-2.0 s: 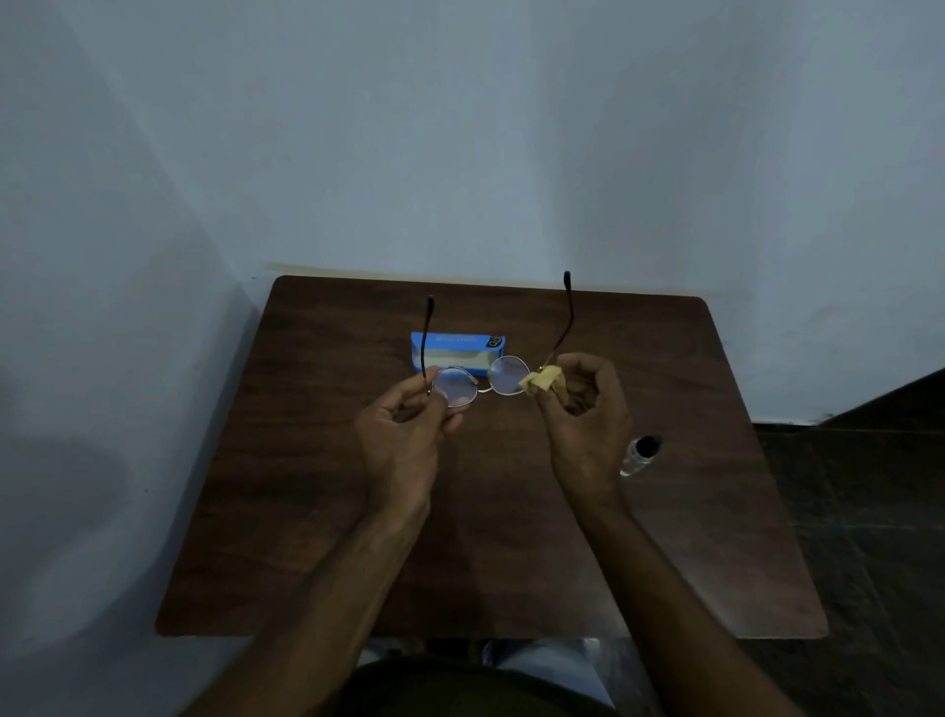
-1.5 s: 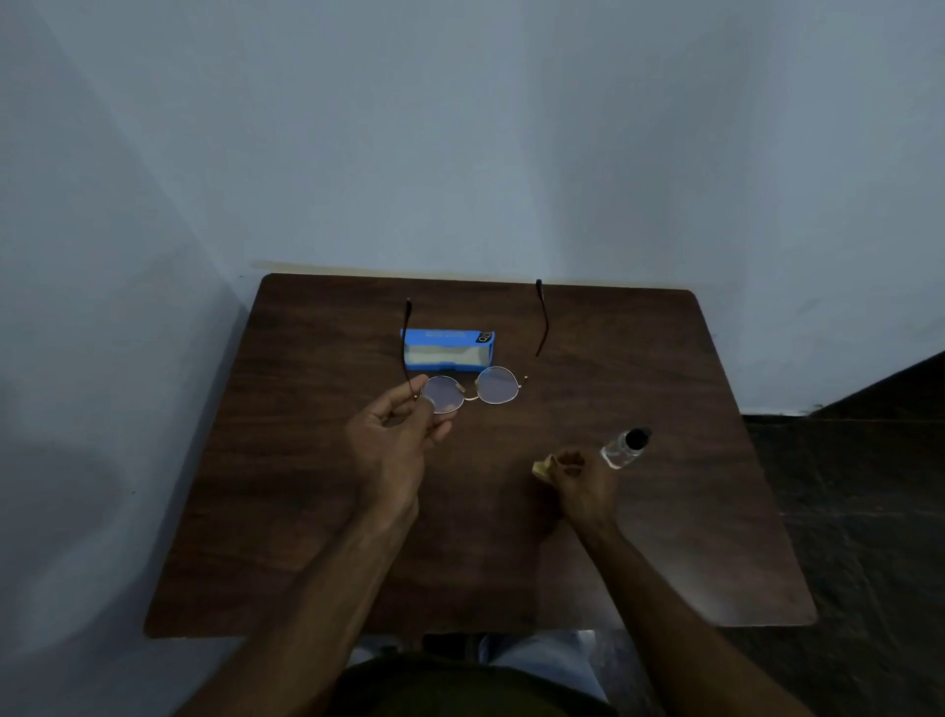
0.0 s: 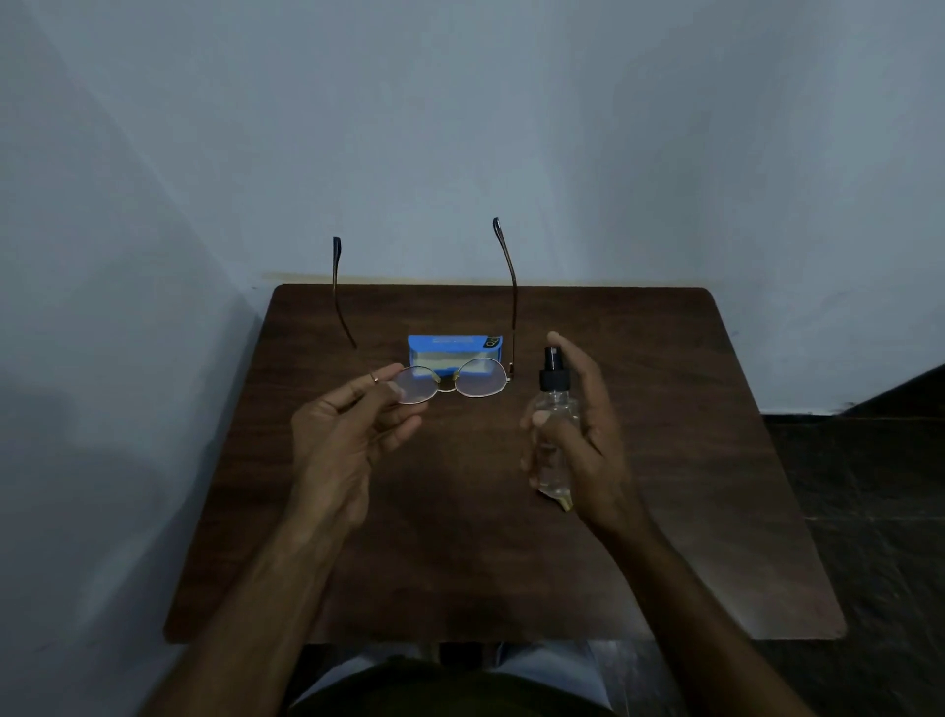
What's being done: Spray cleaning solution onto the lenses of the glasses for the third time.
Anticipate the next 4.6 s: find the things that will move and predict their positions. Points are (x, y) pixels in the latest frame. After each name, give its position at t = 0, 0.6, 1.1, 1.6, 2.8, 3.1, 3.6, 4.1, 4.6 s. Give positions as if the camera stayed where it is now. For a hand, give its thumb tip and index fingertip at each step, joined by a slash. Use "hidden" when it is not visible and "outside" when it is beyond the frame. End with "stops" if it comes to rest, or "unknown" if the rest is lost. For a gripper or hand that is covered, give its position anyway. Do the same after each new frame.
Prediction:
metal-framed eyeglasses: (446, 386) (444, 394) (444, 397) (439, 397) (418, 395) (416, 396) (424, 389) (443, 392) (457, 402)
clear spray bottle with black nozzle: (554, 417) (546, 409) (549, 352) (549, 343) (357, 384) (347, 374) (375, 378) (581, 418) (635, 450)
left hand: (399, 389)/(403, 371) (399, 401)/(402, 383) (400, 402)/(404, 386) (395, 402)/(398, 387) (402, 400)/(398, 387) (399, 401)/(395, 388) (403, 395)/(400, 380) (404, 394)/(400, 382) (416, 402)/(412, 386)
right hand: (537, 414)/(556, 337) (532, 410)/(551, 340) (543, 351)/(556, 284) (542, 347)/(555, 279) (416, 376)/(415, 336) (412, 367)/(410, 326) (413, 378)/(424, 348) (592, 415)/(603, 396) (613, 453)/(641, 437)

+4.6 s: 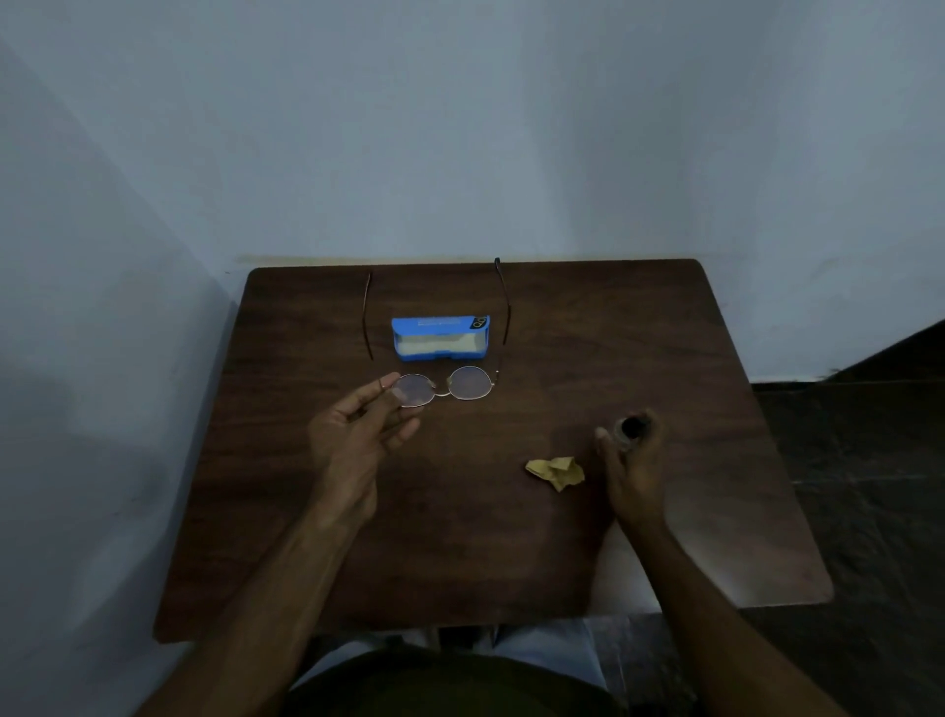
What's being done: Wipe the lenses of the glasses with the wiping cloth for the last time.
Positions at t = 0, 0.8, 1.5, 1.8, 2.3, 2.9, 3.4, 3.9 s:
metal-framed eyeglasses: (442, 389) (449, 398) (445, 395) (454, 405) (448, 404) (446, 406) (449, 402) (446, 397)
yellow wiping cloth: (557, 472) (546, 471) (487, 407) (491, 405) (487, 349) (481, 376) (479, 387) (472, 335)
left hand: (399, 391)/(394, 374) (408, 399)/(404, 384) (403, 398)/(395, 377) (412, 409)/(407, 388) (410, 407)/(403, 386) (404, 410)/(400, 388) (411, 404)/(402, 379) (402, 400)/(393, 372)
right hand: (603, 433)/(632, 415) (546, 456)/(540, 452) (505, 412)/(510, 382) (501, 401)/(510, 382) (520, 337)/(530, 327) (509, 359)/(511, 354) (512, 366)/(515, 361) (523, 307)/(534, 305)

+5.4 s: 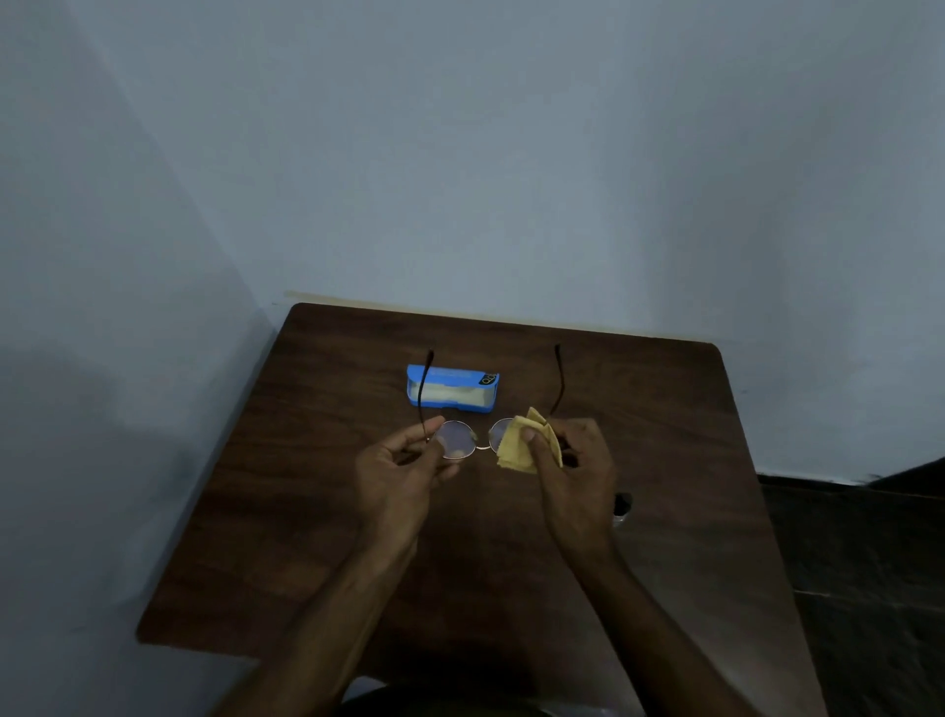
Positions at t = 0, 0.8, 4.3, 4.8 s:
yellow wiping cloth: (527, 442) (552, 436) hidden hidden
right hand: (531, 432)/(535, 427) (549, 425)/(551, 420) unknown

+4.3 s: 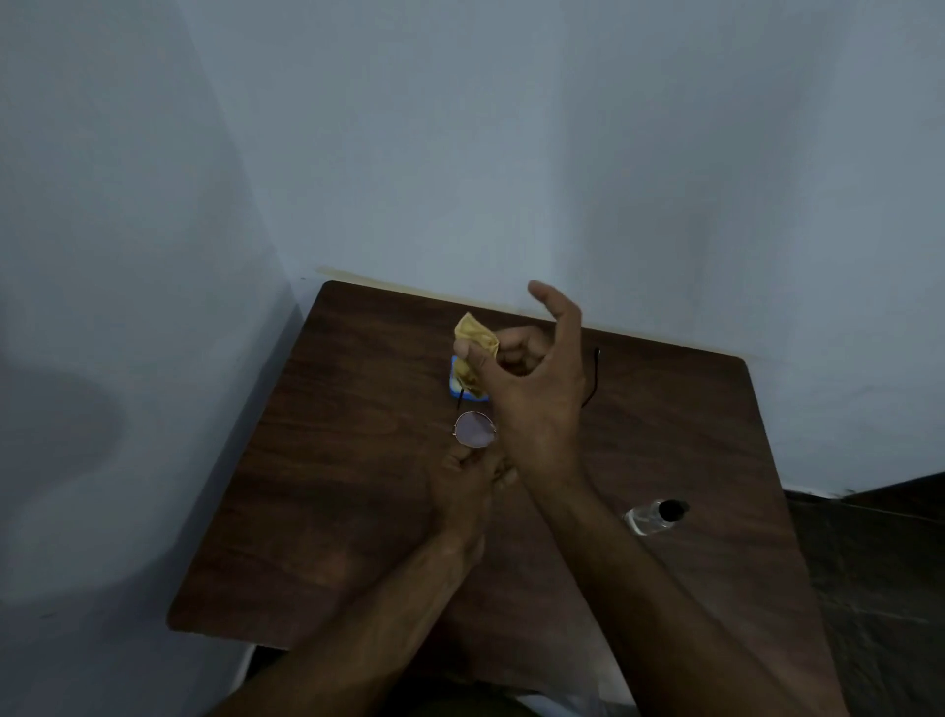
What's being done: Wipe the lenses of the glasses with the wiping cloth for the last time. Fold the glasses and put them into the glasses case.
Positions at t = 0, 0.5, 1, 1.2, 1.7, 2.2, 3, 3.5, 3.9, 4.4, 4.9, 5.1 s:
metal-framed eyeglasses: hidden hidden (493, 425) (483, 425) (488, 437) (501, 440) (501, 444) (496, 446) (489, 441) (485, 442) (527, 409) (533, 404)
yellow wiping cloth: hidden hidden (493, 322) (556, 304) (572, 506) (563, 525) stops

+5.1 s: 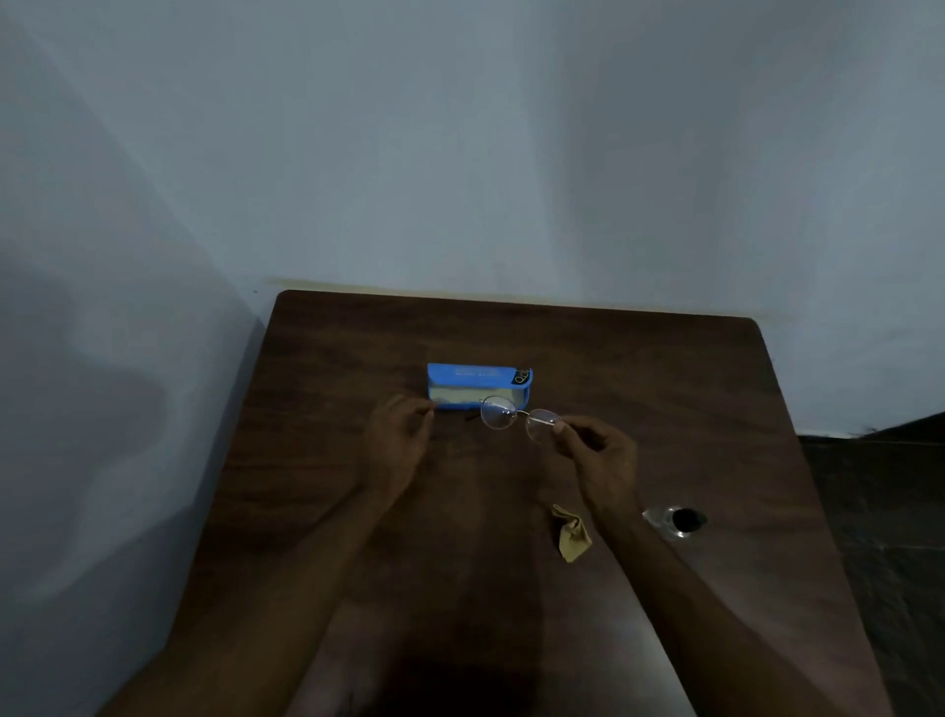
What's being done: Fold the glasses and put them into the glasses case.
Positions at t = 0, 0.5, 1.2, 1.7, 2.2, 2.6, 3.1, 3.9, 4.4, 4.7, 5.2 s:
metal-framed eyeglasses: (521, 418) (511, 405) (479, 386) stops
yellow wiping cloth: (571, 534) (571, 534) (571, 534) (571, 534) (571, 534) (571, 534) (571, 534) (555, 502) (530, 508) (516, 490) (512, 493)
left hand: (427, 417)/(431, 407) (440, 403)/(440, 382) (454, 402)/(457, 353) (457, 397)/(457, 355) (458, 402)/(454, 361) (461, 407)/(455, 365) (499, 483)/(496, 445) (557, 535)/(547, 495) (514, 489)/(520, 495) (506, 487)/(508, 466) (482, 484)/(498, 482)
right hand: (557, 428)/(555, 422) (542, 405)/(541, 405) (511, 378)/(509, 382) (510, 392)/(516, 393) (507, 390)/(514, 374) (507, 397)/(515, 377) (556, 501)/(567, 486) (555, 491)/(561, 497) (559, 482)/(546, 496) (527, 503)/(526, 484) (546, 500)/(535, 494)

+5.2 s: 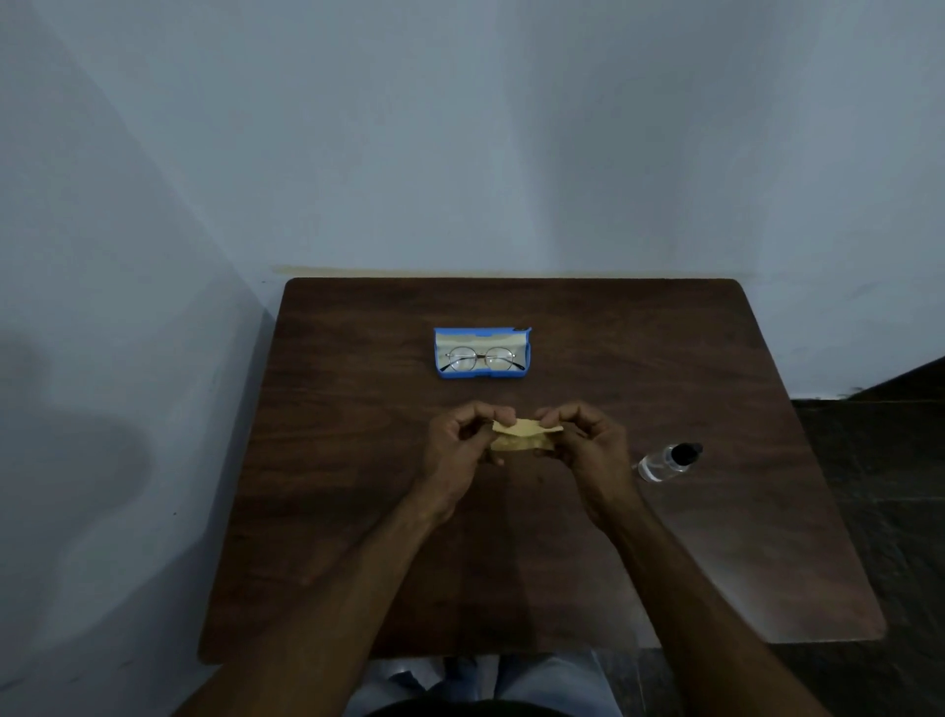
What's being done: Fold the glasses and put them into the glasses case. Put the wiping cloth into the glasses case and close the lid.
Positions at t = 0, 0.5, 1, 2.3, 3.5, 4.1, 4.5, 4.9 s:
yellow wiping cloth: (523, 436) (518, 416) (485, 353) (486, 362) hidden hidden hidden hidden
blue glasses case: (481, 353) (481, 353) (481, 353) (481, 353) (484, 356) (458, 280) (457, 281) (466, 283)
left hand: (495, 426)/(509, 422) (499, 415)/(491, 392) (466, 353)/(463, 343) (424, 338)/(421, 339) (443, 363)/(433, 338) (419, 283)/(410, 267) (424, 286)/(405, 271) (482, 384)/(463, 353)
right hand: (555, 437)/(544, 429) (546, 418)/(544, 394) (507, 354)/(513, 348) (561, 344)/(556, 345) (524, 351)/(532, 343) (498, 276)/(498, 278) (496, 276)/(497, 281) (502, 376)/(517, 359)

